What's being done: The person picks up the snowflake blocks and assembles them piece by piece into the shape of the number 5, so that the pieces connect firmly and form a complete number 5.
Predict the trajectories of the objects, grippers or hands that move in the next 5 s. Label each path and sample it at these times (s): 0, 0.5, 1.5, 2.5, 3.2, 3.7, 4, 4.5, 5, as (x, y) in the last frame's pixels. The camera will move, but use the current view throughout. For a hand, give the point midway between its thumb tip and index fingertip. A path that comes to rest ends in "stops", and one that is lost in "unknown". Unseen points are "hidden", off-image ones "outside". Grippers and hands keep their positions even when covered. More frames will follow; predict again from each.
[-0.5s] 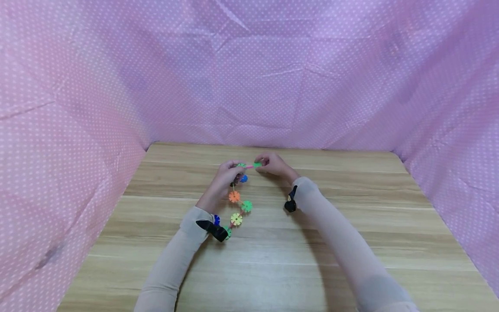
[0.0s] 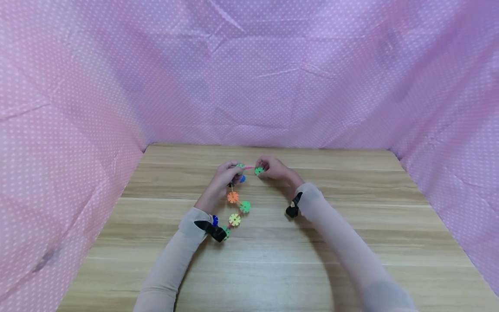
green snowflake block: (259, 171) (263, 172) (260, 167) (260, 167) (258, 169) (257, 169) (255, 168) (253, 167) (249, 164)

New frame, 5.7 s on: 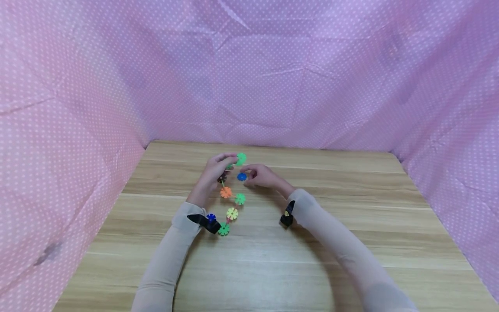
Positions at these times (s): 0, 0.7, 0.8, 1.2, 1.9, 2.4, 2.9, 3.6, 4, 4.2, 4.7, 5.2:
multicolored snowflake block chain: (226, 192) (226, 192) (226, 192) (226, 193) (228, 196) (229, 197) (229, 196) (231, 199) stops
blue snowflake block: (242, 177) (245, 180) (246, 182) (246, 183) (251, 181) (255, 165) (253, 163) (250, 164) stops
right hand: (240, 178) (242, 183) (243, 184) (244, 183) (250, 180) (254, 165) (253, 165) (249, 166) stops

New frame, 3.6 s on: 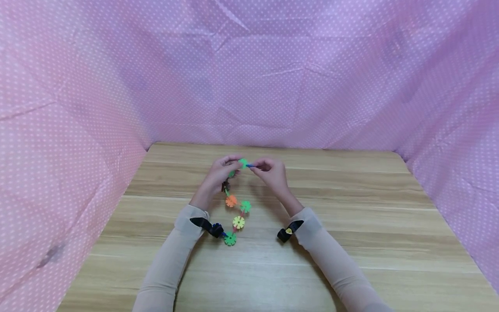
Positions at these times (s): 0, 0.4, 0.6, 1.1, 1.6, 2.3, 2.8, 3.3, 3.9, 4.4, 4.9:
green snowflake block: (243, 164) (243, 164) (243, 165) (244, 165) (241, 164) (235, 159) stops
blue snowflake block: (250, 166) (250, 167) (250, 168) (250, 167) (248, 166) (242, 162) stops
left hand: (241, 161) (241, 163) (241, 164) (242, 164) (239, 162) (234, 158) stops
right hand: (250, 167) (248, 168) (248, 168) (247, 168) (246, 167) (246, 175) (242, 171) (238, 167) (238, 164) (234, 164) (236, 168)

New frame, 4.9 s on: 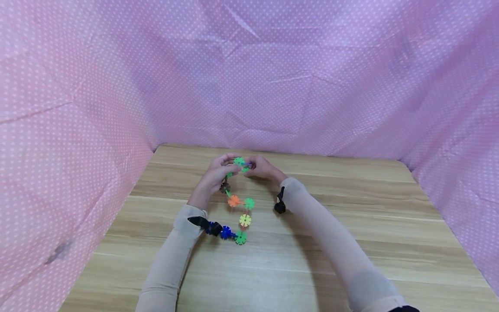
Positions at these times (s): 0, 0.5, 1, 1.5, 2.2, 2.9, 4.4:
green snowflake block: (245, 170) (250, 176) (256, 171) (257, 165) stops
right hand: (241, 172) (247, 177) (254, 170) (256, 163) stops

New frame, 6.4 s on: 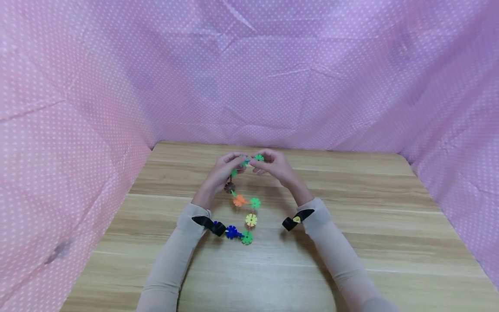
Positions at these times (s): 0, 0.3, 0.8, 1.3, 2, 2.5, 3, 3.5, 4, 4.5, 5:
multicolored snowflake block chain: (239, 201) (242, 203) (247, 199) (257, 185) (265, 182) (269, 183) (271, 183) (267, 178) (267, 184) stops
green snowflake block: (245, 162) (247, 161) (255, 158) (273, 148) (283, 148) (287, 148) (292, 151) (297, 156) (298, 163) (298, 165) (300, 174)
blue snowflake block: (253, 160) hidden hidden hidden hidden hidden hidden hidden hidden hidden (304, 180)
green snowflake block: (259, 159) (261, 160) (270, 157) (288, 151) (298, 151) (302, 151) (303, 161) (305, 171) (304, 178) (306, 179) (307, 185)
left hand: (244, 157) (244, 154) (241, 154) (242, 160) (243, 186) (241, 201) (242, 190) (238, 175) (242, 184) (242, 190) (240, 184)
right hand: (249, 160) (245, 164) (252, 160) (271, 148) (281, 147) (285, 148) (290, 151) (293, 158) (292, 164) (294, 165) (295, 169)

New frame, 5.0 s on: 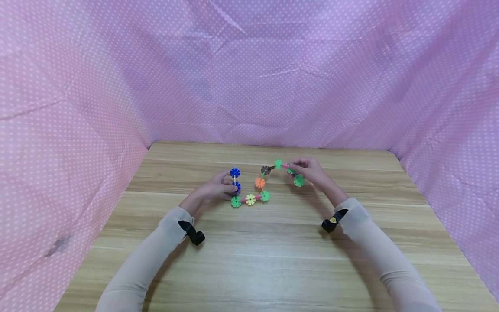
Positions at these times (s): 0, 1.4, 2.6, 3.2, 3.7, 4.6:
multicolored snowflake block chain: (260, 184) (267, 172) (261, 177) stops
green snowflake block: (292, 171) (296, 187) (275, 203) (266, 204) (263, 205) (261, 206)
blue snowflake block: (296, 177) (293, 193) (269, 206) (258, 204) (256, 205) (254, 205)
green snowflake block: (299, 181) (291, 199) (263, 209) (251, 207) (249, 206) (247, 206)
left hand: (234, 182) (241, 159) stops
right hand: (288, 166) (296, 185) (277, 200) (267, 204) (265, 205) (263, 207)

